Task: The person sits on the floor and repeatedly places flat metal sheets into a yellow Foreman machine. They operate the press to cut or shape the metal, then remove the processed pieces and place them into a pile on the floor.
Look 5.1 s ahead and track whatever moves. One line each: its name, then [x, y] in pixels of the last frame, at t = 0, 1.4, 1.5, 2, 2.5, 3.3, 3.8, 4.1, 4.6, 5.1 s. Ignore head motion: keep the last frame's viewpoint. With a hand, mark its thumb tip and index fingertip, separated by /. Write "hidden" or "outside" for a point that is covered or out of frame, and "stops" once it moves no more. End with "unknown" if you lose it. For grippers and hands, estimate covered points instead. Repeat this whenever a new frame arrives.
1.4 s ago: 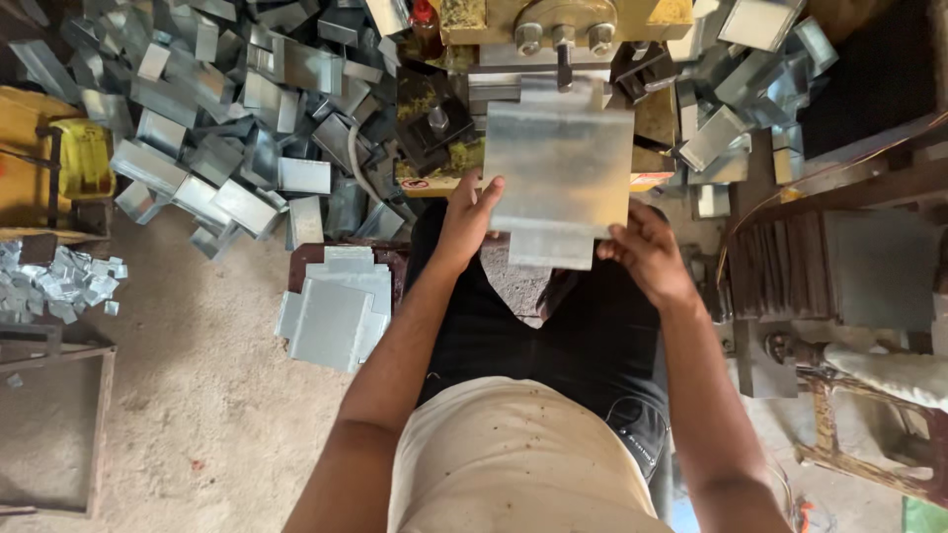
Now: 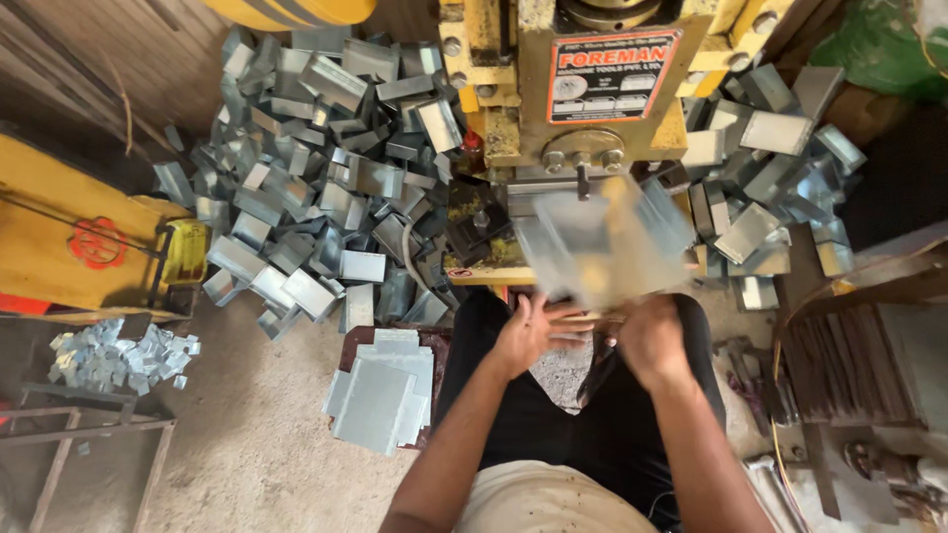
notched galvanized metal sheet: [604, 241] [590, 225] [590, 225] [598, 250] [569, 237] [579, 211] [585, 224] [609, 291] [569, 247] [577, 221]
left hand: [521, 292]/[562, 277] [500, 276]/[536, 281] [497, 277]/[538, 283] [550, 292]/[567, 290] [527, 279]/[528, 260] [593, 230]/[592, 258] [591, 237]/[602, 259] [546, 299]/[562, 304] [530, 289]/[512, 264] [532, 256]/[522, 244]
right hand: [635, 291]/[624, 273] [692, 259]/[635, 261] [692, 244]/[639, 248] [638, 283]/[636, 268] [594, 283]/[587, 288] [629, 287]/[603, 296] [648, 283]/[619, 289] [714, 268]/[653, 244] [601, 292]/[628, 263] [610, 261]/[636, 228]

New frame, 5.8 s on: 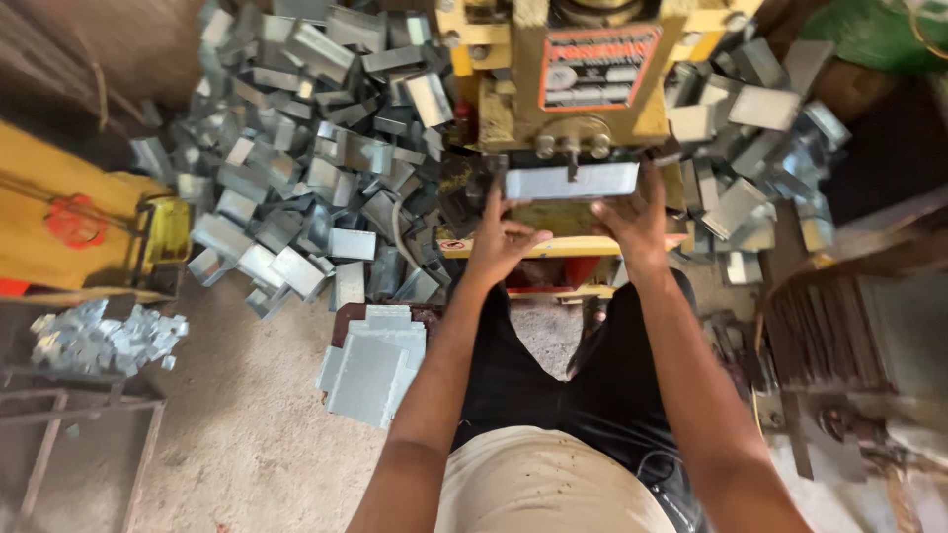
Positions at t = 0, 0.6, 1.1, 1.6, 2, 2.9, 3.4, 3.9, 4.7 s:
notched galvanized metal sheet: [572, 192] [713, 250] hidden hidden hidden hidden hidden hidden hidden
notched galvanized metal sheet: [366, 379] [366, 379] [348, 401] [369, 307] [546, 252] [564, 219] [562, 206] [578, 220] [566, 213]
left hand: [539, 229]/[494, 191] [418, 335]/[418, 327] [352, 418]/[346, 452] [363, 346]/[360, 353] [497, 263]/[498, 266] [490, 244]/[508, 244] [482, 247]/[525, 264] [548, 269]/[542, 244] [496, 249]/[507, 244]
right hand: [597, 208]/[638, 174] [762, 260]/[735, 244] [736, 255]/[720, 262] [639, 299]/[623, 294] [608, 290]/[604, 268] [650, 234]/[634, 219] [641, 209]/[628, 202] [647, 293]/[632, 292] [672, 226]/[621, 230]

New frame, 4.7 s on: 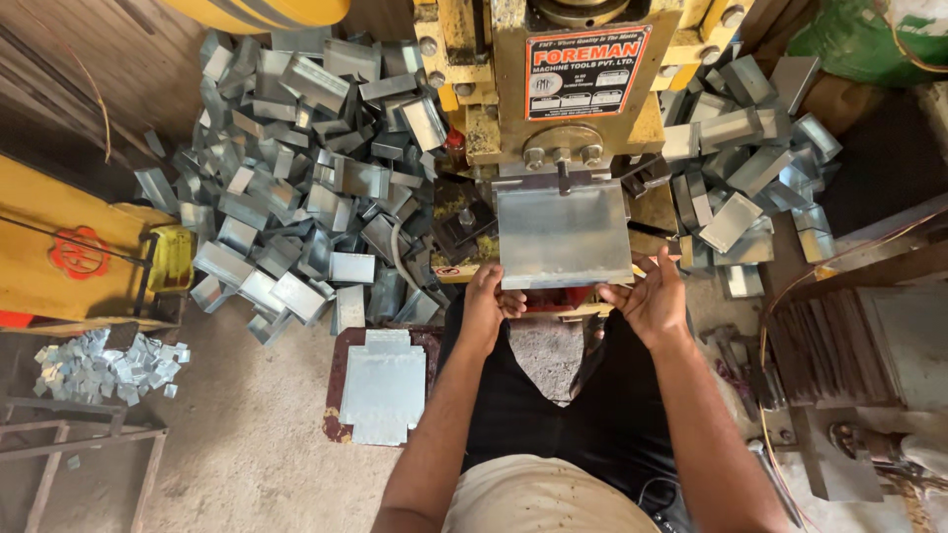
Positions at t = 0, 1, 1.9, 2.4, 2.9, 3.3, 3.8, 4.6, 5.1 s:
notched galvanized metal sheet: [563, 234] [561, 226] [557, 225] [556, 218] [570, 233] [560, 210] [561, 210] [597, 282] hidden
left hand: [496, 268]/[506, 264] [524, 271]/[530, 264] [545, 328]/[558, 318] [561, 244]/[564, 269] [510, 275]/[513, 245] [515, 250]/[505, 228] [513, 248]/[484, 246] [516, 366]/[516, 334] [421, 383]/[404, 363]
right hand: [666, 246]/[617, 251] [592, 273]/[582, 275] [582, 275]/[570, 276] [642, 272]/[601, 278] [601, 264]/[636, 229] [588, 246]/[617, 217] [588, 247]/[620, 219] [686, 296]/[657, 290] [775, 278]/[757, 284]

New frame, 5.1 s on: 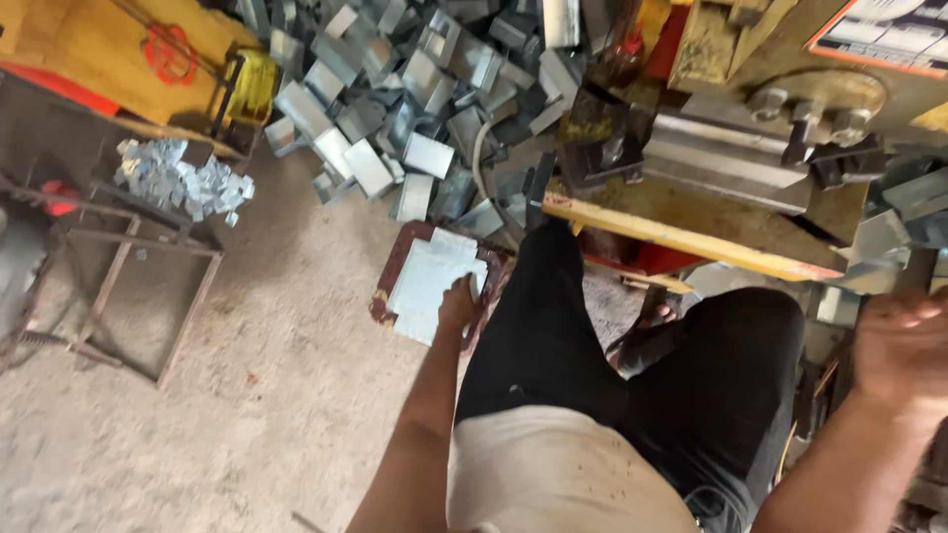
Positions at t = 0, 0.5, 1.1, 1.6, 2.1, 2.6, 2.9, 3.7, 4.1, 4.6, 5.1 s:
notched galvanized metal sheet: [436, 287] [443, 279] [489, 245] [728, 223] [733, 198] [729, 198] [763, 166] [713, 203] [721, 185] [724, 190] [729, 191]
left hand: [486, 290]/[474, 265] [491, 288]/[466, 257] [437, 263]/[430, 241] [651, 246]/[647, 217] [646, 217]/[655, 208] [630, 203]/[655, 217] [623, 198]/[660, 209] [661, 234]/[652, 211] [659, 217]/[662, 205] [644, 206]/[656, 203] [619, 189]/[652, 205]
right hand: outside/[947, 322] [900, 334]/[856, 320] [701, 314]/[681, 289] [774, 282]/[776, 253] [797, 257]/[814, 225] [859, 248]/[817, 220] [892, 234]/[836, 206] [833, 302]/[816, 285] [827, 245]/[783, 231] [843, 245]/[782, 230] [859, 245]/[790, 228]

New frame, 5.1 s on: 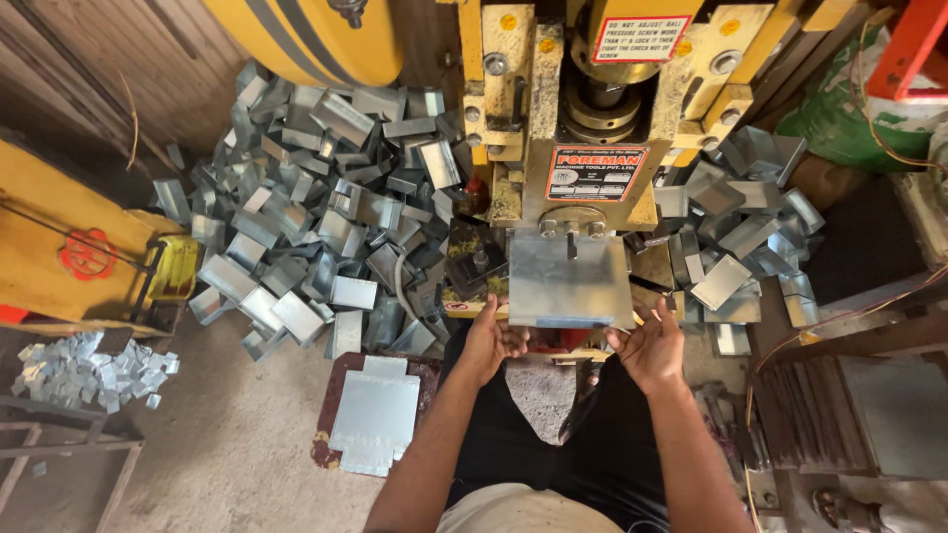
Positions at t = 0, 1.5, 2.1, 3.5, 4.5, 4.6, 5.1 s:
notched galvanized metal sheet: [570, 280] [561, 273] [566, 256] [567, 260] [783, 308] hidden hidden
left hand: [487, 297]/[519, 303] [538, 347]/[548, 341] [574, 276]/[572, 297] [524, 292]/[507, 279] [451, 391]/[453, 379] [421, 393]/[418, 380] [415, 409]/[363, 382]
right hand: [662, 298]/[621, 296] [574, 316]/[568, 317] [646, 315]/[610, 319] [597, 295]/[624, 266] [777, 349]/[753, 330] [787, 335]/[760, 330] [761, 369]/[725, 407]

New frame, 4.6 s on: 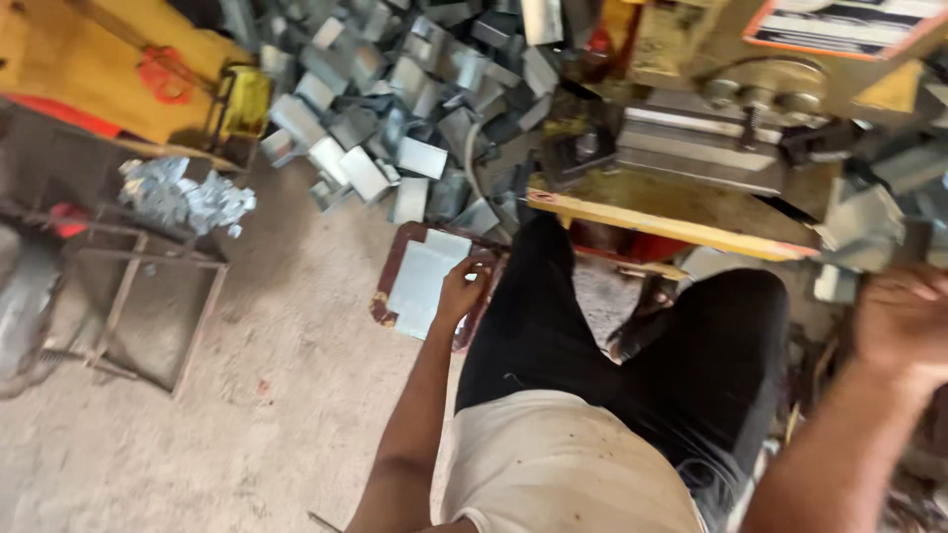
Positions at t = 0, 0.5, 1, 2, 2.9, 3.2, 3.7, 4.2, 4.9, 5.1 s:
notched galvanized metal sheet: [430, 284] [430, 284] [445, 278] [425, 271] [523, 243] [679, 220] [701, 177] [704, 178] [725, 171] [698, 178]
left hand: [487, 271]/[484, 257] [474, 283]/[426, 248] [481, 287]/[427, 258] [419, 295]/[411, 298] [457, 243]/[471, 258] [595, 216]/[603, 211] [612, 207]/[628, 192] [589, 180]/[617, 198] [658, 226]/[648, 192] [631, 204]/[631, 198]
right hand: outside/[926, 275] [912, 321]/[844, 353] [848, 300]/[785, 339] [786, 287]/[735, 329] [663, 318]/[647, 293] [710, 285]/[706, 259] [747, 225]/[775, 189] [823, 211]/[779, 187] [725, 323]/[698, 325] [802, 257]/[796, 242]

